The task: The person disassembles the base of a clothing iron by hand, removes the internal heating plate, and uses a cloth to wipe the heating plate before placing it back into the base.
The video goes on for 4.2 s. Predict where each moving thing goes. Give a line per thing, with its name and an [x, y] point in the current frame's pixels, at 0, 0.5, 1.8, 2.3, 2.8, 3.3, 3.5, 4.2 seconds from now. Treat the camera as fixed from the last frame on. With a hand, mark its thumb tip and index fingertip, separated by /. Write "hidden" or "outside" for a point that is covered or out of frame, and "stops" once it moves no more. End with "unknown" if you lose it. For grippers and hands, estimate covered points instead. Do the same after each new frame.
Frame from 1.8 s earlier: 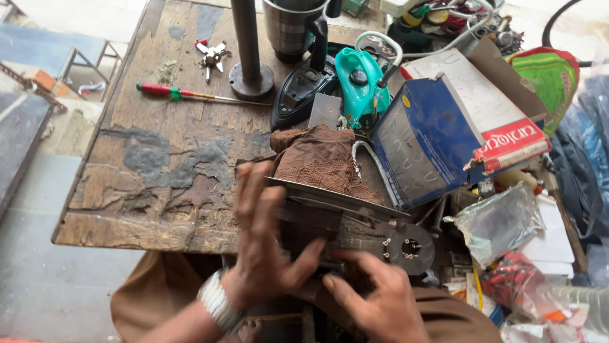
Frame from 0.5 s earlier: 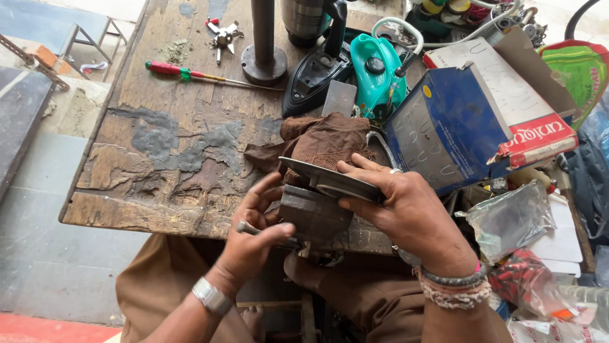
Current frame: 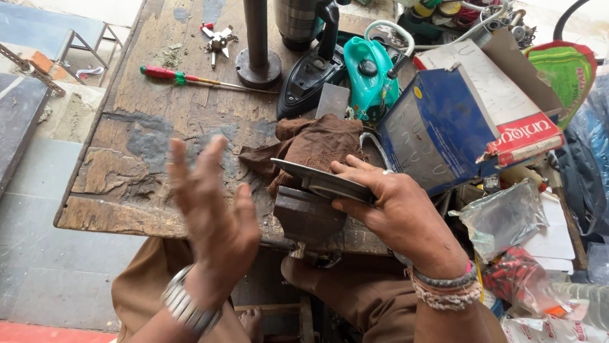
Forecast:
metal iron soleplate with heating element: [325, 182] [326, 183] [340, 190] [340, 190] [331, 184] [332, 188] [327, 188] [338, 188]
steel vise handle rod: [271, 242] [271, 242] [331, 262] [319, 259] [273, 247] [258, 248] [258, 247] [285, 248]
left hand: [239, 190]/[208, 158] [251, 192]/[245, 160] [298, 277]/[293, 252] [384, 295]/[375, 292] [252, 237]/[254, 257] [253, 207]/[252, 226] [254, 206]/[251, 224] [265, 220]/[256, 180]
right hand: [335, 209]/[327, 175] [339, 206]/[343, 184] [354, 273]/[355, 263] [363, 226]/[368, 177] [345, 209]/[325, 177] [344, 211]/[328, 178] [344, 211]/[335, 181] [350, 209]/[352, 186]

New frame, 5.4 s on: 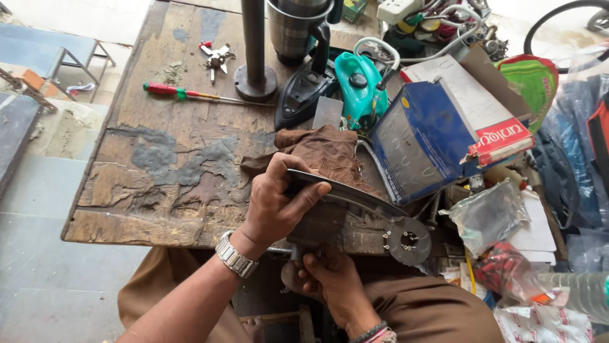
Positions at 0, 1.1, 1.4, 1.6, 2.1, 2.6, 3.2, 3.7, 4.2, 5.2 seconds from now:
metal iron soleplate with heating element: [341, 195] [342, 189] [340, 199] [344, 195] [335, 191] [333, 192] [350, 195] [386, 173] [383, 172] [358, 176]
steel vise handle rod: [290, 252] [332, 257] [295, 260] [302, 250] [277, 245] [283, 253] stops
left hand: [324, 186]/[306, 171] [331, 185]/[311, 168] [324, 187]/[309, 172] [325, 187]/[311, 174] [316, 188]/[321, 179] [316, 186]/[315, 179] [337, 189]/[335, 182] [367, 168]/[373, 146] [367, 191]/[358, 119] [351, 178]/[353, 157]
right hand: [308, 255]/[306, 254] [354, 253]/[353, 254] [281, 263]/[304, 253] [296, 264]/[308, 252] [286, 254]/[279, 249] [253, 275]/[261, 275] [367, 220]/[376, 198] [395, 202]/[398, 182] [395, 198]/[397, 180] [379, 207]/[390, 181]

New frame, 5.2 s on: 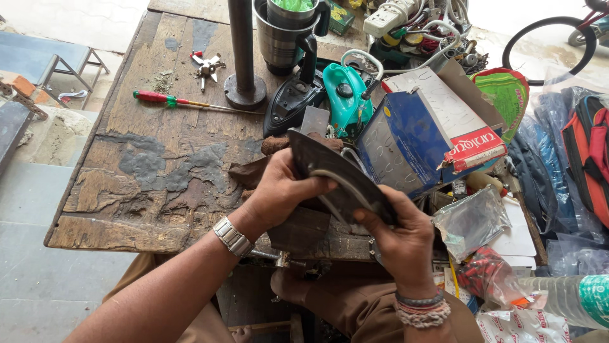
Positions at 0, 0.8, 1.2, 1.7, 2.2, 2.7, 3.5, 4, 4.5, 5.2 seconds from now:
metal iron soleplate with heating element: [341, 181] [306, 184] [312, 188] [313, 185] [309, 190] [310, 191] stops
steel vise handle rod: [273, 257] [273, 257] [273, 257] [273, 257] [276, 258] [311, 268] [266, 260] [315, 255] [314, 258] [281, 260]
left hand: [333, 182]/[335, 163] [295, 206]/[305, 172] [273, 211]/[256, 158] [289, 307]/[308, 290] [329, 296]/[324, 293] [389, 304]/[371, 296] [264, 242]/[251, 249] [312, 299]/[303, 283] [305, 301]/[302, 283] [340, 299]/[332, 277]
right hand: [361, 211]/[371, 186] [359, 215]/[363, 182] [355, 213]/[360, 188] [358, 207]/[365, 184] [356, 212]/[362, 187] [354, 211]/[361, 186] [357, 210]/[363, 189] [354, 215]/[360, 192] stops

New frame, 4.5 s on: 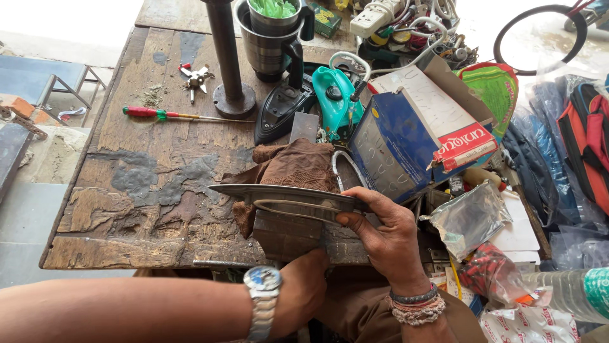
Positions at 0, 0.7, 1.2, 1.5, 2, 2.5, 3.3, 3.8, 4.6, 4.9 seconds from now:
metal iron soleplate with heating element: [295, 200] [294, 201] [295, 200] [293, 198] [289, 191] [283, 202] stops
steel vise handle rod: [306, 264] [274, 268] [312, 272] [305, 270] [247, 265] [259, 269] [260, 266] [280, 272] [303, 278] [296, 274]
left hand: [299, 309]/[296, 290] [336, 304]/[328, 282] [366, 310]/[357, 297] [376, 304]/[360, 305] [188, 217]/[196, 263] [194, 222]/[199, 260] [239, 248]/[230, 273] [357, 282]/[339, 297] [355, 307]/[355, 290] [334, 305]/[331, 294]
right hand: [339, 219]/[344, 195] [338, 218]/[344, 194] [341, 219]/[345, 194] [338, 219]/[344, 194] [338, 215]/[342, 195] [327, 221]/[329, 197] [322, 219]/[328, 195] stops

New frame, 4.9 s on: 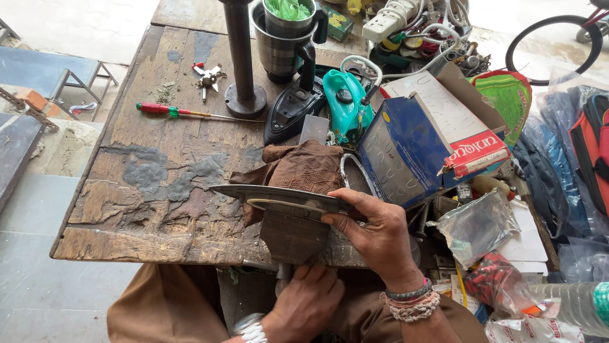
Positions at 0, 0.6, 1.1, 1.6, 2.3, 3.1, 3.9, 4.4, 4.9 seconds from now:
steel vise handle rod: [300, 272] [288, 273] [281, 272] [276, 271] [250, 265] [249, 266] [299, 282] [283, 284] [281, 271]
left hand: [335, 306]/[333, 295] [249, 267]/[254, 269] [238, 262]/[246, 259] [239, 265]/[244, 261] [201, 254]/[210, 250] [200, 255]/[212, 252] [355, 308]/[351, 304] [331, 316]/[334, 308] [280, 276]/[279, 270]

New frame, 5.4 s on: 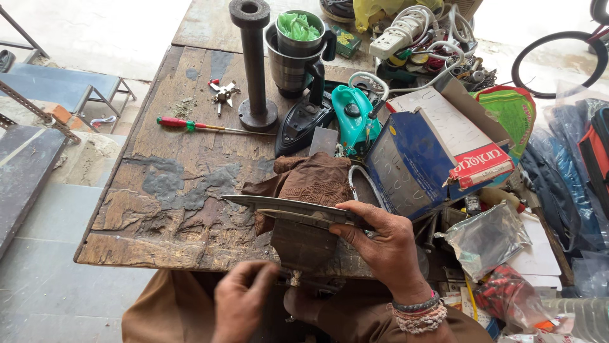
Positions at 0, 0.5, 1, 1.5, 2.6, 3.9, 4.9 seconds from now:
metal iron soleplate with heating element: [297, 212] [296, 211] [295, 212] [287, 224] [293, 216] [296, 212] [296, 212]
steel vise handle rod: [295, 278] [274, 271] [268, 275] [281, 280] [318, 288] [328, 287] [302, 284]
left hand: [276, 270]/[274, 267] [238, 254]/[245, 252] [230, 248]/[242, 254] [272, 257]/[270, 279] [396, 322]/[383, 319] [355, 330]/[355, 317] [241, 290]/[239, 285]
right hand: [334, 231]/[338, 206] [337, 232]/[341, 210] [337, 231]/[342, 210] [330, 235]/[335, 214] [342, 240]/[336, 219] [360, 295]/[365, 286] [346, 315]/[353, 303]

